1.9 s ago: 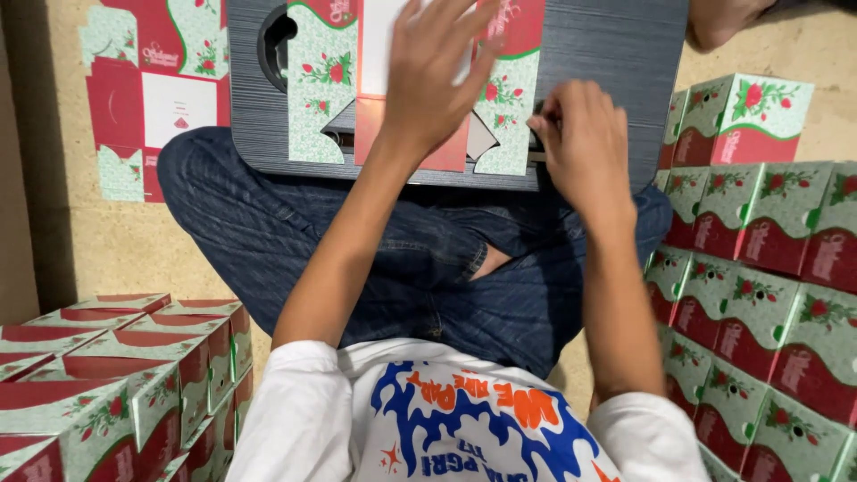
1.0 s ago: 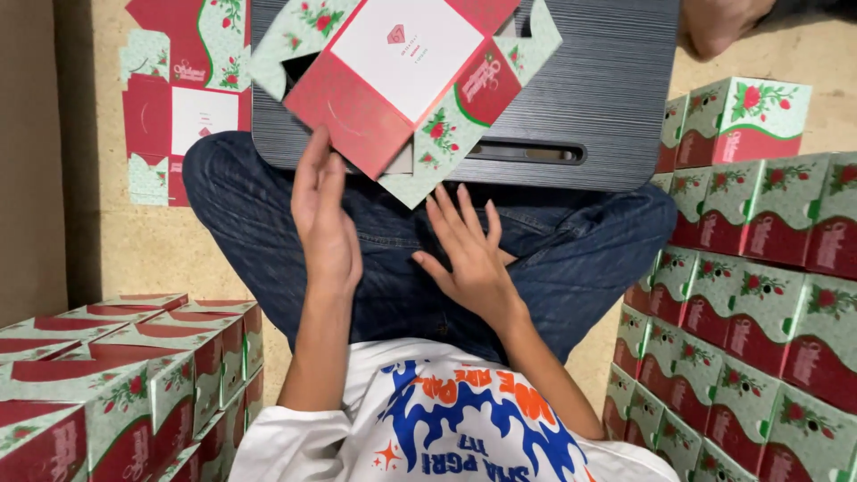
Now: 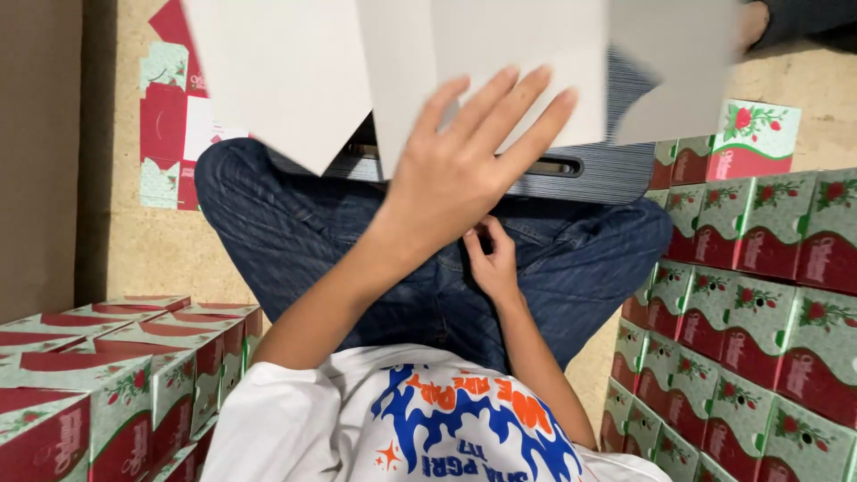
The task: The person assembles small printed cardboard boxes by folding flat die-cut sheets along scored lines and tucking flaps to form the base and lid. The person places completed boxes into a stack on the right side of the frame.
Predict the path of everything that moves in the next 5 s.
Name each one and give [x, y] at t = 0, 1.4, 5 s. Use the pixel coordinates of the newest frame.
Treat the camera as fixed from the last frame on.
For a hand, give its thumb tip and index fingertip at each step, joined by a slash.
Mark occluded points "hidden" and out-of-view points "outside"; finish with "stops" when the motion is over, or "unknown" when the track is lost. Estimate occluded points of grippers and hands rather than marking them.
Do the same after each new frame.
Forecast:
red and green printed cardboard box blank: [442, 60] [401, 87] [405, 92]
left hand: [510, 117]/[559, 96] [525, 79]/[535, 56] unknown
right hand: [468, 228]/[467, 217] [551, 169]/[579, 123] [558, 51]/[558, 62]

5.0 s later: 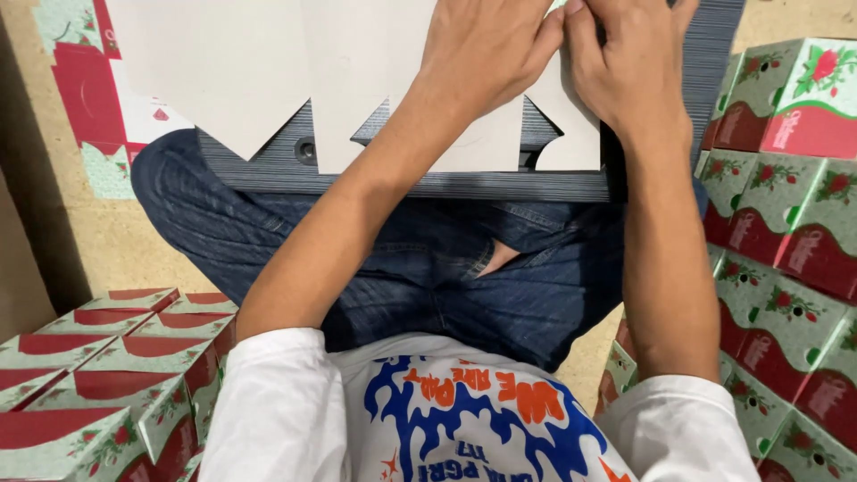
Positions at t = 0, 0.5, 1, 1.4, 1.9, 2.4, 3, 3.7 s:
red and green printed cardboard box blank: [375, 60] [369, 61] [362, 62] [394, 45] [429, 50] [428, 57] [431, 60] [424, 64]

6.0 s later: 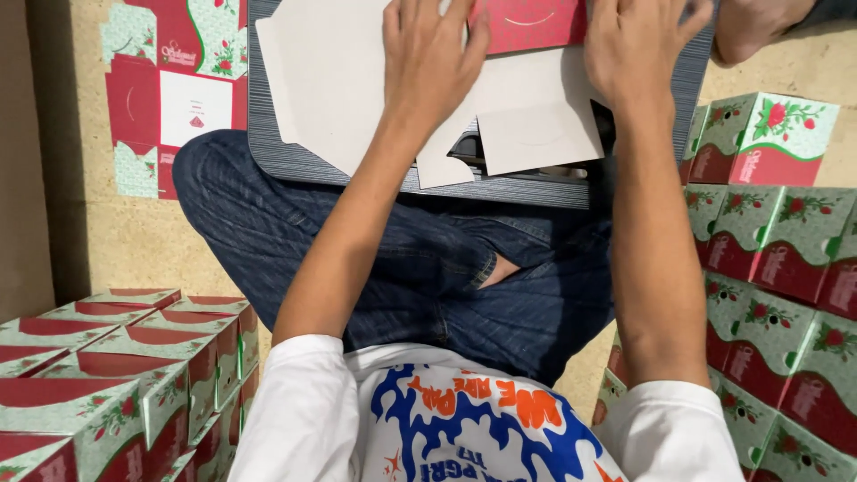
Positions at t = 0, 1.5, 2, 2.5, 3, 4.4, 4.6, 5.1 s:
red and green printed cardboard box blank: [462, 80] [515, 44] [521, 50] [506, 43] [507, 45] [509, 46] [505, 50] [504, 58]
left hand: [478, 14]/outside [492, 88]/[476, 100] [483, 2]/outside [478, 12]/outside [480, 19]/outside [478, 25]/[442, 10] [472, 17]/outside [433, 11]/[445, 2]
right hand: outside outside [445, 153]/[451, 121] [460, 125]/[461, 98] [485, 101]/[469, 93] outside outside outside

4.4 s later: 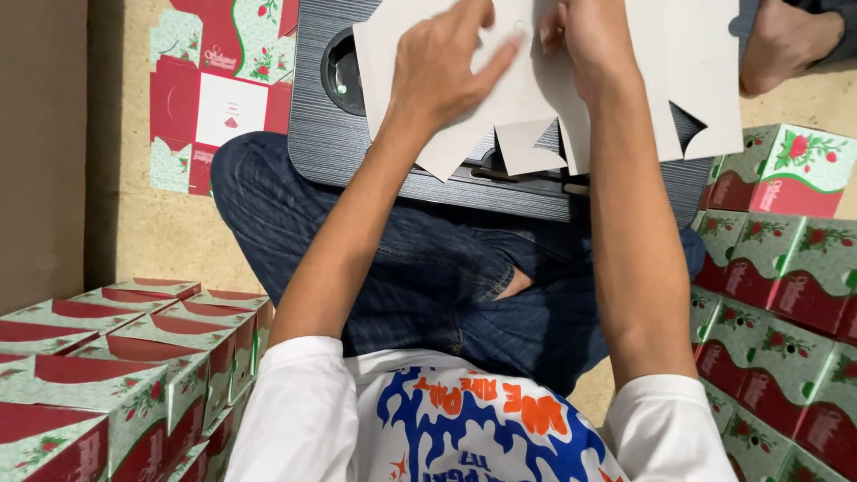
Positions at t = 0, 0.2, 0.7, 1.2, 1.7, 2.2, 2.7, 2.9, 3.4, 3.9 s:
red and green printed cardboard box blank: [542, 67] [538, 70] [537, 78] [539, 74] [535, 86] [547, 80] [620, 68] [623, 78] [636, 78] [628, 85]
left hand: [516, 46]/[482, 31] [509, 38]/[476, 4] [473, 31]/[485, 23] [484, 30]/[487, 31] [481, 33]/[479, 39] [509, 58]/[504, 21] [529, 190]/[526, 109] [520, 183]/[520, 128] [542, 124]/[533, 102] [531, 106]/[538, 96]
right hand: outside/[568, 14] outside/[582, 15] [549, 20]/[531, 23] [525, 22]/[503, 31] [585, 17]/[571, 28] [616, 56]/[590, 37] [588, 156]/[590, 132] [612, 151]/[613, 124] [613, 145]/[637, 115] [503, 178]/[499, 154]

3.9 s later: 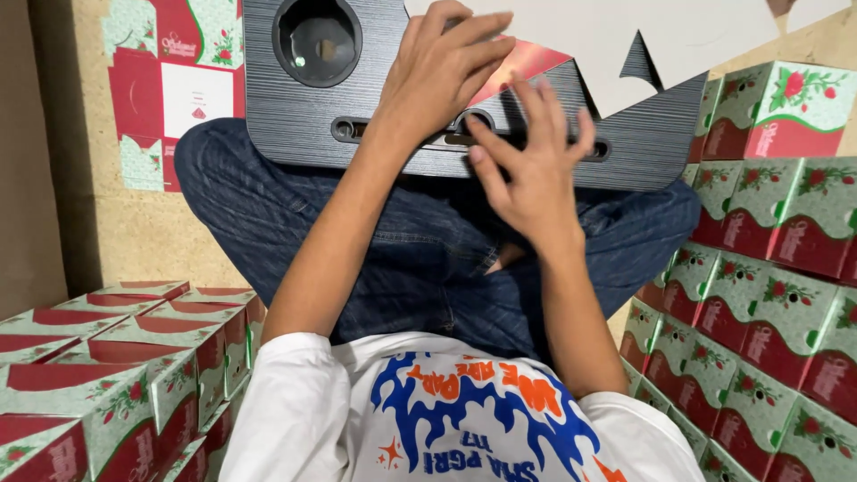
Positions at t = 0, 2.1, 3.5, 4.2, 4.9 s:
red and green printed cardboard box blank: [603, 29] outside [635, 2] [551, 29] [517, 17]
left hand: [502, 63]/[509, 53] [516, 99]/[499, 53] [473, 22]/outside [491, 116]/[468, 52] [513, 85]/[480, 70]
right hand: [478, 145]/[472, 119] outside outside [560, 112]/[547, 69] [492, 139]/[488, 113]

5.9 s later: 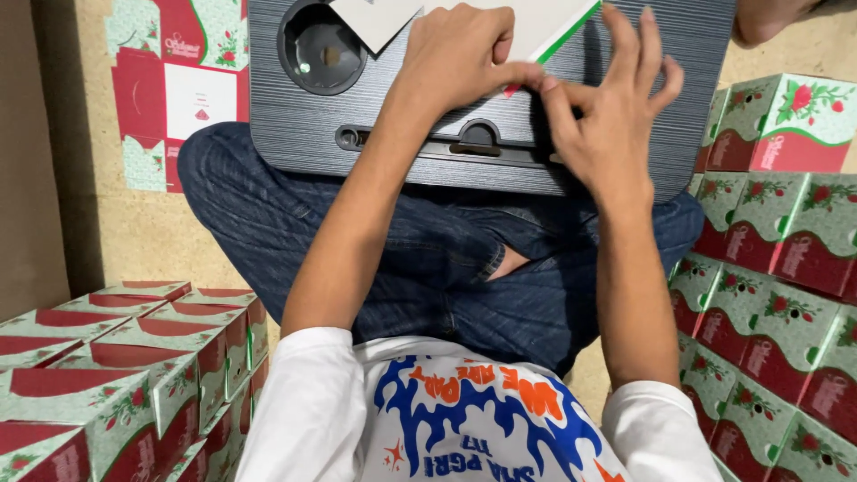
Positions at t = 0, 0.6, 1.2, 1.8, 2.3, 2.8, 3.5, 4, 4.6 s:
red and green printed cardboard box blank: [516, 24] [491, 17] [504, 32] [583, 58] [564, 108] [533, 201] [532, 217] [516, 198] [505, 212]
left hand: [545, 73]/[490, 60] [530, 91]/[494, 63] [667, 74]/[672, 36] [406, 165]/[423, 135] [534, 296]/[521, 223] [469, 258]/[470, 281] [507, 287]/[514, 249] [509, 273]/[503, 241] [525, 283]/[532, 249]
right hand: [544, 76]/[544, 102] outside/[596, 20] [643, 80]/[636, 53] [575, 180]/[578, 178] [592, 209]/[604, 177] [702, 424]/[669, 339] [729, 333]/[676, 271] [590, 297]/[601, 279] [561, 266]/[558, 251]

